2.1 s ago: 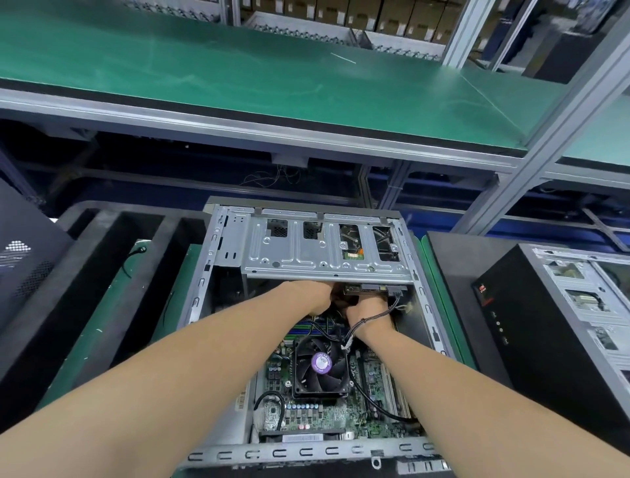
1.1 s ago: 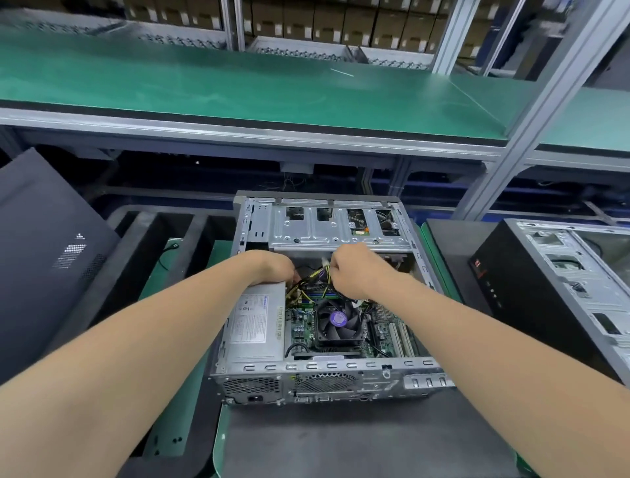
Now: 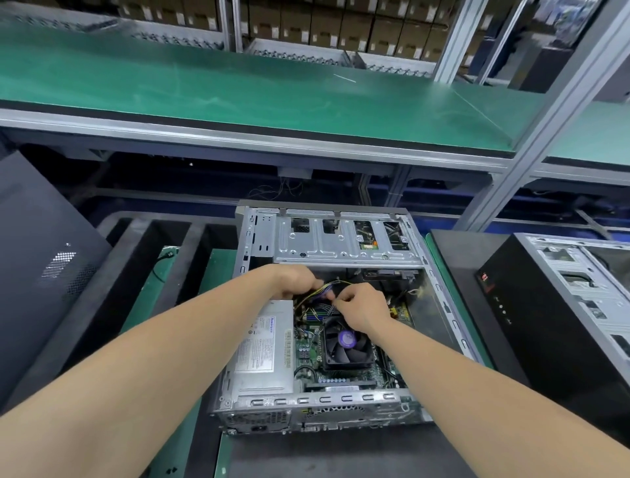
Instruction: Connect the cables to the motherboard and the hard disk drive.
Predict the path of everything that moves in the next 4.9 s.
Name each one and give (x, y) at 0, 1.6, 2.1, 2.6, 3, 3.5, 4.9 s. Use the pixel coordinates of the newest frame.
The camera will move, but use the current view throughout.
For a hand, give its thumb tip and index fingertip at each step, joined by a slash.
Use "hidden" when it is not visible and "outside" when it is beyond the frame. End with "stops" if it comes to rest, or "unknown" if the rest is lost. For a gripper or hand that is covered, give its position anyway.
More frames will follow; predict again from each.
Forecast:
yellow and black power cable bundle: (317, 291) (334, 291) (330, 281) (334, 282) (337, 285) (338, 285) (333, 287)
left hand: (319, 283)/(321, 301) (339, 293)/(327, 301) (321, 285)/(318, 292) (325, 281)/(321, 290) (328, 285)/(322, 292) (330, 286)/(324, 289) (313, 284)/(313, 287)
right hand: (334, 299)/(335, 308) (344, 292)/(347, 273) (345, 286)/(346, 282) (346, 288)/(350, 293) (341, 284)/(342, 293) (341, 292)/(347, 300) (344, 281)/(351, 284)

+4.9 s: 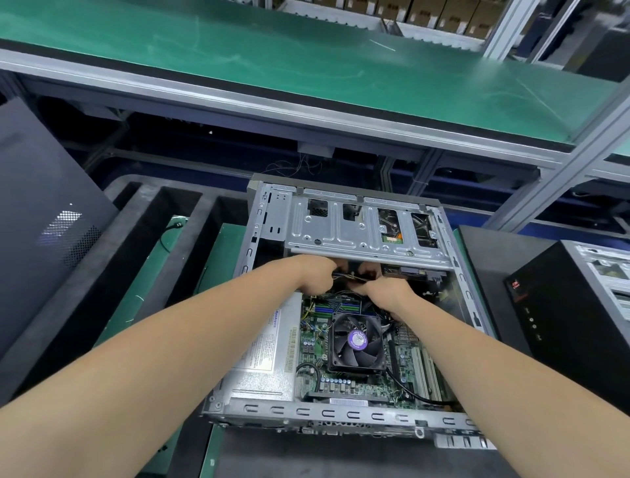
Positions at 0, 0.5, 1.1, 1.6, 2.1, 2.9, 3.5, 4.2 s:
yellow and black power cable bundle: (346, 278) (349, 276) (346, 279) (346, 279) (344, 283) (331, 283) (321, 284) (321, 284)
black SATA data cable: (166, 234) (166, 234) (166, 234) (166, 234) (166, 234) (166, 234) (168, 227) (161, 156)
left hand: (326, 275)/(325, 277) (327, 280)/(330, 284) (331, 286)/(328, 287) (329, 290)/(322, 288) (343, 285)/(336, 269) (105, 283)/(122, 275) (171, 262)/(177, 248) (180, 202)/(190, 190)
right hand: (360, 274)/(367, 277) (358, 287)/(364, 288) (352, 290)/(363, 295) (354, 288)/(360, 291) (377, 280)/(370, 296) (174, 214)/(167, 223) (185, 240)/(186, 251) (192, 133)/(183, 145)

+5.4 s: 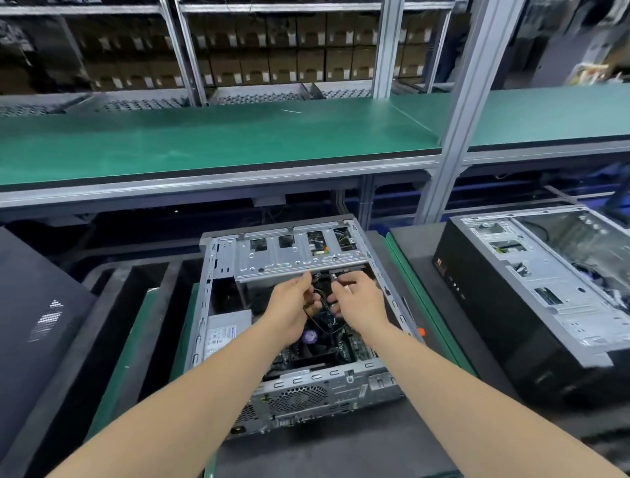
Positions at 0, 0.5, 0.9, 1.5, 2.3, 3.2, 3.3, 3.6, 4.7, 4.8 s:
black SATA data cable: (323, 299) (324, 279) (335, 301) (335, 286) (330, 302) (341, 318) (345, 317) (347, 313) (354, 319) (356, 320)
left hand: (310, 274)/(314, 286) (312, 273)/(323, 279) (330, 288)/(337, 280) (326, 291)/(334, 281) (312, 283)/(315, 292) (313, 298)/(312, 300) (312, 310)/(314, 313) (328, 321)/(327, 321) (351, 329)/(349, 330) (348, 330)/(349, 327)
right hand: (336, 282)/(339, 280) (339, 280)/(335, 277) (328, 272)/(324, 282) (348, 273)/(334, 289) (348, 281)/(342, 281) (356, 291)/(341, 289) (356, 307)/(342, 302) (353, 320)/(353, 316) stops

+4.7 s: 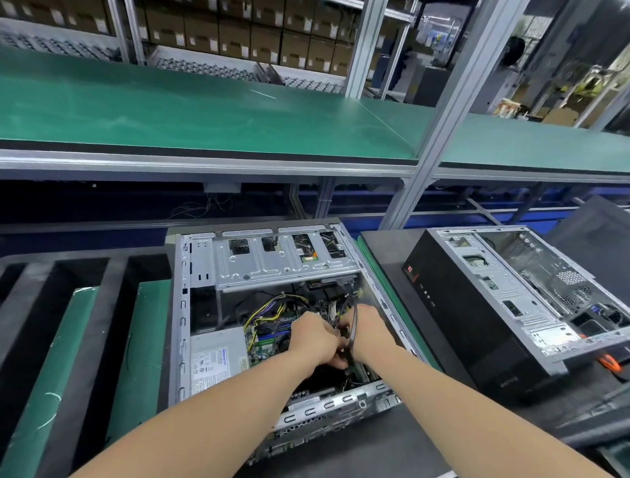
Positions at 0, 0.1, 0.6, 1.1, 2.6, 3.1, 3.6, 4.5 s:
black SATA data cable: (350, 333) (352, 334) (352, 324) (352, 324) (351, 319) (345, 315) (345, 315) (339, 323)
left hand: (346, 344)/(344, 345) (343, 345)/(343, 341) (319, 329)/(328, 313) (313, 333)/(326, 312) (307, 333)/(328, 313) (310, 319)/(319, 311) (305, 321)/(312, 314) (327, 326)/(339, 331)
right hand: (346, 330)/(344, 327) (345, 331)/(343, 332) (335, 320)/(338, 313) (358, 319)/(350, 321) (351, 304)/(345, 311) (358, 303)/(355, 308) (357, 308)/(357, 311) (349, 360)/(357, 353)

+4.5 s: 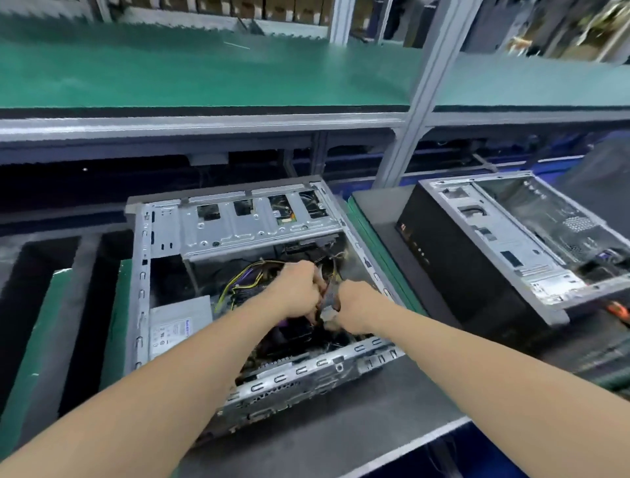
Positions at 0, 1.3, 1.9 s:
flat black SATA cable with metal-latch plug: (332, 296) (323, 284) (323, 284)
left hand: (308, 289)/(322, 294) (336, 272)/(330, 274) (340, 277)/(333, 273)
right hand: (334, 323)/(343, 316) (317, 342)/(329, 328) (323, 343)/(325, 333)

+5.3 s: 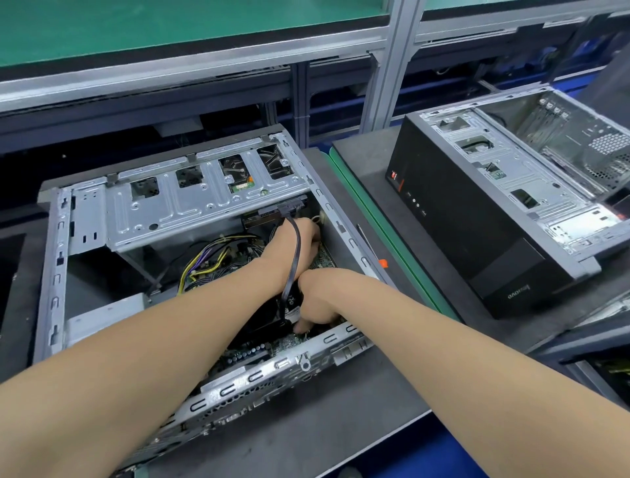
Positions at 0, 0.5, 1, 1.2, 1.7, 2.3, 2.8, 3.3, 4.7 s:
flat black SATA cable with metal-latch plug: (294, 258) (294, 258) (296, 256) (290, 249) (292, 250) (300, 241) (294, 238) (284, 247) (294, 238)

